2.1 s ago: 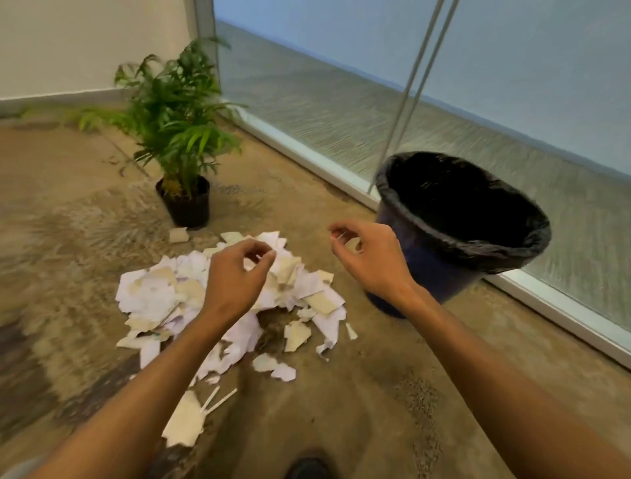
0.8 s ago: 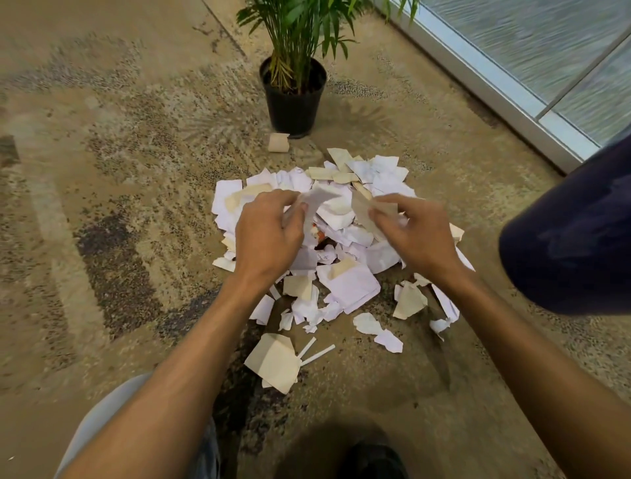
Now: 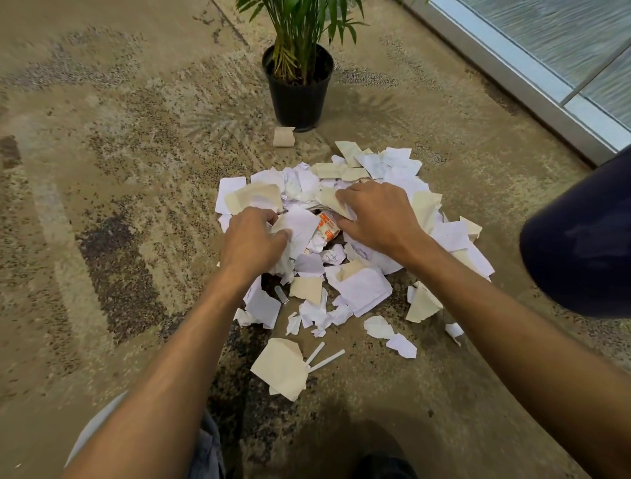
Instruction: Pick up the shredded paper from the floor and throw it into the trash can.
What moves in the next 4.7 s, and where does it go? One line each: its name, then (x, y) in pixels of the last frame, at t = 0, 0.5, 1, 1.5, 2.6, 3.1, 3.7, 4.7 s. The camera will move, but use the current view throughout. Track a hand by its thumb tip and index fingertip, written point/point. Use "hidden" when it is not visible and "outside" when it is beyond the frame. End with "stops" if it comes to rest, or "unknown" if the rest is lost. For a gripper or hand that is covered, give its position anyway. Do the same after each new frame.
handful of white paper scraps: (294, 232) (292, 228) (268, 249) (319, 230) hidden hidden hidden hidden
handful of beige and white paper scraps: (337, 202) (363, 202) (362, 210) (480, 183) hidden hidden hidden hidden
handful of white paper scraps: hidden hidden hidden hidden hidden (335, 293) (330, 279) (297, 251)
handful of white paper scraps: hidden hidden hidden hidden hidden (383, 299) (366, 293) (336, 245)
left hand: (290, 226)/(281, 228) (285, 223)/(275, 230) (264, 247)/(253, 247) (326, 215)/(308, 211) outside (305, 273)/(312, 280) (335, 284)/(319, 289) (299, 245)/(291, 249)
right hand: (331, 211)/(345, 201) (370, 205)/(377, 207) (372, 208)/(397, 222) (472, 178)/(480, 171) outside (441, 236)/(435, 220) (359, 287)/(358, 256) (336, 239)/(341, 221)

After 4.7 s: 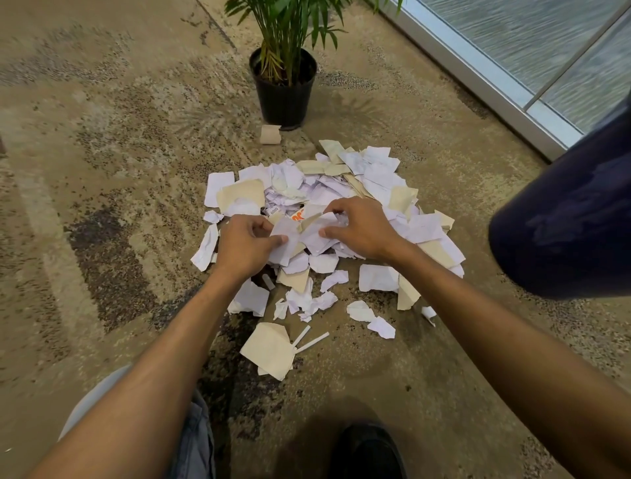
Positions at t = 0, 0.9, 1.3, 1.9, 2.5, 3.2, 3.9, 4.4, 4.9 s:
handful of white paper scraps: (284, 240) (297, 272) (301, 275) (300, 273) outside hidden hidden hidden hidden
handful of white paper scraps: (320, 233) (329, 259) (326, 262) (369, 267) outside hidden hidden hidden hidden
small orange-printed carton with scraps: (298, 214) (298, 214) (298, 214) (298, 214) (298, 214) (298, 214) (298, 214) (298, 214) (269, 210)
handful of white and beige paper scraps: hidden hidden hidden hidden hidden hidden hidden (323, 214) (338, 207)
left hand: (286, 235)/(278, 237) (297, 271)/(288, 256) (300, 281)/(291, 236) (302, 273)/(293, 271) outside outside (290, 229)/(277, 215) (297, 235)/(285, 203) (285, 220)/(261, 216)
right hand: (320, 229)/(325, 213) (328, 271)/(326, 244) (331, 280)/(325, 250) (365, 256)/(372, 255) outside outside (379, 221)/(376, 209) (320, 234)/(324, 196) (345, 198)/(343, 192)

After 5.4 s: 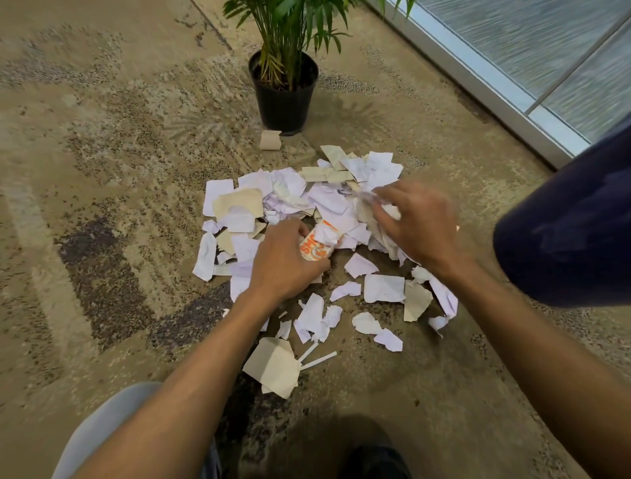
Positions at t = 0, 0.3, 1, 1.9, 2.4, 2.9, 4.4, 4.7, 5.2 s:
small orange-printed carton with scraps: (318, 242) (326, 253) (331, 262) (332, 244) (335, 253) (320, 238) (306, 226) (403, 173) outside
handful of white and beige paper scraps: (377, 212) (347, 215) (338, 223) (374, 223) (363, 229) (357, 208) (368, 215) (487, 160) outside
left hand: (331, 261)/(309, 238) (338, 277)/(317, 246) (334, 267)/(325, 247) (335, 253)/(324, 241) (336, 262)/(318, 241) (325, 248)/(306, 217) (315, 231)/(292, 210) (411, 190)/(385, 157) outside
right hand: (372, 201)/(372, 196) (346, 241)/(347, 215) (352, 243)/(344, 216) (376, 232)/(382, 226) (371, 229)/(369, 220) (360, 205)/(364, 197) (382, 218)/(385, 216) (504, 169)/(525, 141) outside

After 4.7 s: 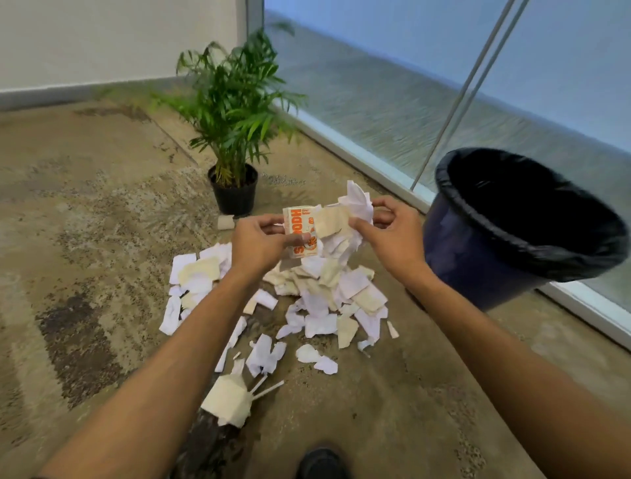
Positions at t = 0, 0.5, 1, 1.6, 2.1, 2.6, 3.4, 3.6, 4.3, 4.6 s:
small orange-printed carton with scraps: (302, 230) (504, 137) hidden hidden hidden hidden hidden hidden hidden hidden
handful of white and beige paper scraps: (343, 217) (567, 150) hidden hidden hidden hidden hidden hidden hidden hidden
handful of white and beige paper scraps: hidden hidden hidden hidden (216, 255) (219, 260) (219, 265) (228, 269) (216, 272) (210, 305)
handful of crumpled white paper scraps: hidden hidden hidden hidden hidden hidden (266, 255) (260, 258) (252, 262) (252, 270)
left hand: (307, 239)/(291, 222) (519, 148)/(491, 144) (483, 157)/(475, 185) (254, 311)/(249, 314) (236, 273)/(221, 257) (236, 275)/(230, 272) (227, 266)/(225, 268) (225, 265)/(224, 263) (211, 267)/(207, 257) (213, 298)/(209, 277)
right hand: (352, 221)/(360, 206) (583, 151)/(628, 120) (541, 178)/(548, 156) (335, 290)/(332, 279) (297, 265)/(308, 250) (301, 263)/(309, 269) (262, 253)/(264, 249) (262, 264)/(260, 246) (247, 268)/(255, 260) (252, 274)/(259, 265)

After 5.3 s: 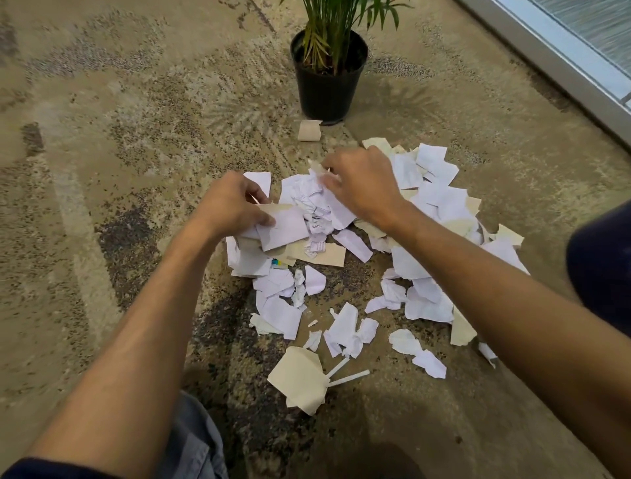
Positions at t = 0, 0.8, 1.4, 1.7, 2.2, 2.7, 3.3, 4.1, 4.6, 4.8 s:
handful of white and beige paper scraps: (279, 226) (275, 226) (324, 173) (566, 98) hidden hidden hidden hidden hidden hidden
handful of crumpled white paper scraps: (325, 198) (320, 208) (399, 157) outside outside hidden hidden hidden hidden hidden
handful of beige and white paper scraps: hidden hidden hidden hidden hidden hidden (362, 236) (359, 227) (315, 248) (314, 254)
handful of beige paper scraps: hidden hidden hidden hidden hidden hidden hidden (417, 222) (404, 210) (397, 231)
left hand: (275, 224)/(268, 210) (271, 226)/(264, 223) (322, 170)/(313, 154) (554, 96)/(524, 73) unknown
right hand: (317, 176)/(328, 170) (324, 199)/(334, 199) (430, 159)/(454, 184) outside unknown

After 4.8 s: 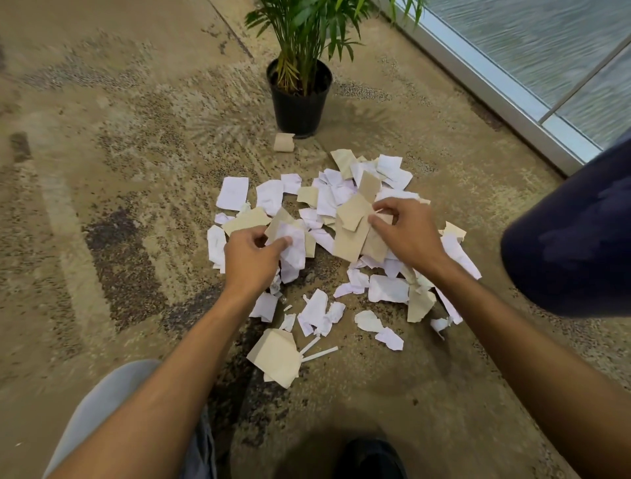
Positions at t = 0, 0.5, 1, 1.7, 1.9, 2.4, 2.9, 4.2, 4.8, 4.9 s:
handful of beige and white paper scraps: (287, 242) (318, 246) (316, 240) (318, 242) (322, 248) (325, 257) (251, 221) (250, 208) (258, 211) (259, 211)
handful of beige paper scraps: (359, 225) (344, 230) (358, 228) (350, 235) (350, 228) (347, 214) (323, 193) (307, 228) (324, 194) (322, 197)
left hand: (290, 233)/(279, 252) (321, 240)/(321, 241) (321, 239)/(321, 241) (320, 241)/(318, 246) (326, 245)/(328, 245) (326, 256)/(328, 254) (250, 218)/(230, 200) (249, 208)/(237, 200) (258, 209)/(254, 206) (258, 210)/(255, 207)
right hand: (370, 218)/(371, 209) (342, 239)/(344, 223) (367, 224)/(367, 215) (360, 231)/(358, 220) (363, 224)/(362, 213) (363, 216)/(364, 203) (351, 187)/(342, 181) (313, 227)/(315, 230) (334, 189)/(341, 169) (331, 194)/(335, 171)

